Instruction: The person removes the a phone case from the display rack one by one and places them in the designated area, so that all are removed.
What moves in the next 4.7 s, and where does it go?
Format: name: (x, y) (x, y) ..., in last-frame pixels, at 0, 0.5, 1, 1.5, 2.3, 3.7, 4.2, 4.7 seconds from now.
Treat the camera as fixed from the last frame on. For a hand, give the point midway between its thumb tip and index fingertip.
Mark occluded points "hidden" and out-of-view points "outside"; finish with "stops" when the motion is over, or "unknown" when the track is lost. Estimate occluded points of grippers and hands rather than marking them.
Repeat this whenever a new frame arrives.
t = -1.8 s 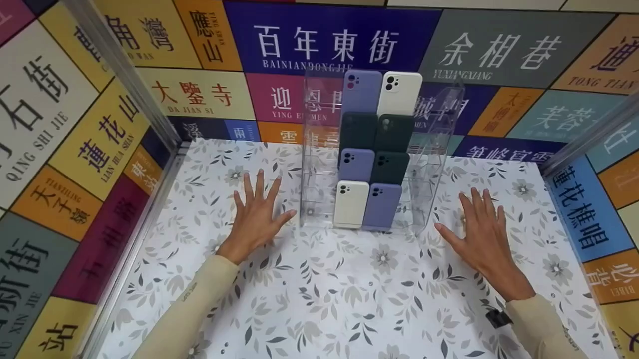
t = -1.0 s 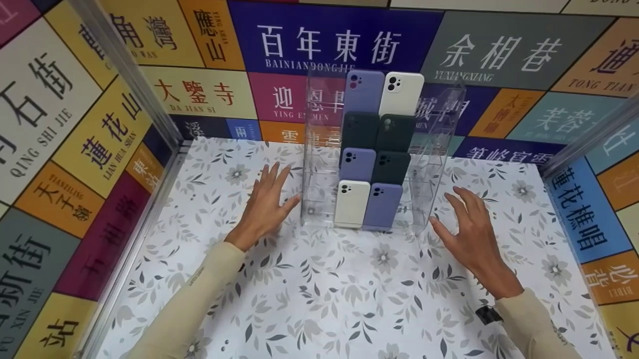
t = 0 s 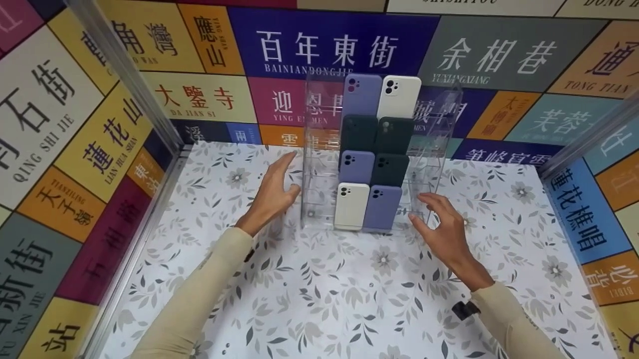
purple phone case: (382, 208) (382, 208) (382, 208) (382, 208) (381, 210) (358, 232) (340, 241) (322, 247)
left hand: (303, 163) (310, 146) (314, 139) stops
right hand: (419, 201) (411, 199) (406, 194) (404, 192) (402, 192) (379, 215) (360, 220) (342, 223)

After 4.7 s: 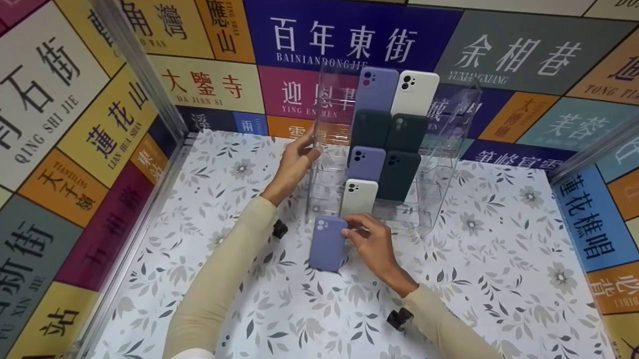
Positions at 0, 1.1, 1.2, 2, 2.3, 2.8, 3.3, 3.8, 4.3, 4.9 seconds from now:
purple phone case: (327, 243) (304, 260) (304, 261) (299, 267) stops
right hand: (348, 220) (323, 231) (323, 232) (325, 235) (334, 233) (354, 231) (378, 222) (386, 216) (392, 209) (395, 204)

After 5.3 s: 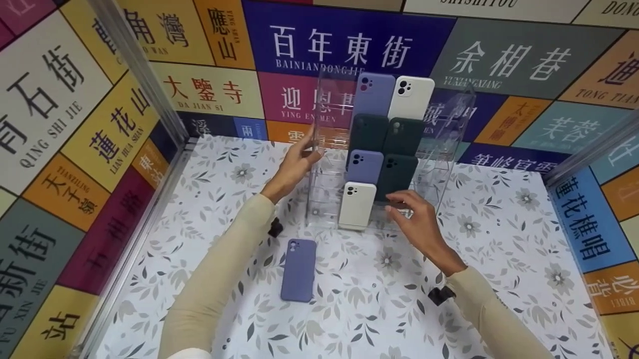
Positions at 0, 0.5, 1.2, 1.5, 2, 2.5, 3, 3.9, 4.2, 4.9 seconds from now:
white phone case: (357, 204) (357, 204) (357, 204) (357, 206) (362, 203) (366, 215) (356, 232) (339, 262) (336, 266) (329, 271)
right hand: (392, 198) (384, 192) (377, 189) (376, 190) (382, 189) (387, 200) (377, 213) (359, 235) (356, 237) (348, 242)

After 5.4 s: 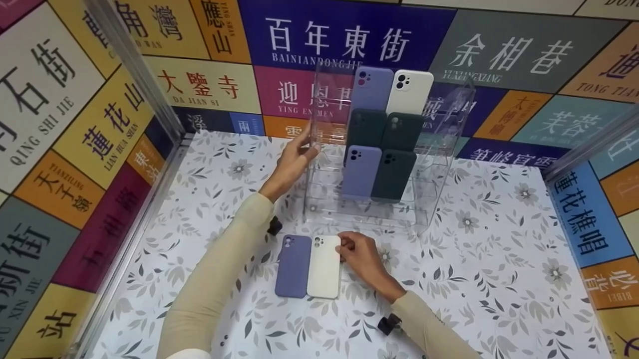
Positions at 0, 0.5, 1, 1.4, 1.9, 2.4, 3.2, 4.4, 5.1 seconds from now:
right hand: (343, 237) (340, 237) (348, 235) (363, 233) (384, 235) (401, 231) (417, 202) (418, 156) (417, 156)

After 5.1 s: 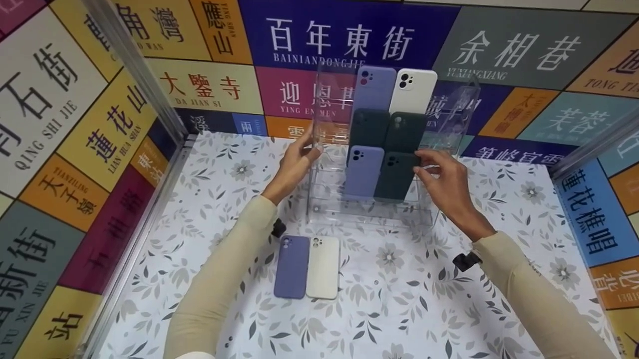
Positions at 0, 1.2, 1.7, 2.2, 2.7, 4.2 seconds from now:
dark green phone case: (396, 176) (400, 195) (393, 216) (386, 234) (377, 247) (356, 266)
right hand: (421, 156) (426, 178) (417, 199) (408, 211) (397, 220) (374, 235)

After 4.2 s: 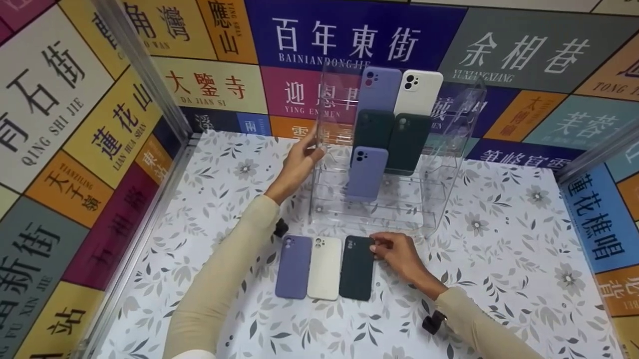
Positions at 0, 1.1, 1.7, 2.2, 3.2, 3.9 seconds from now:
right hand: (376, 237) (377, 237) (392, 224) (402, 216) (413, 193) (410, 178)

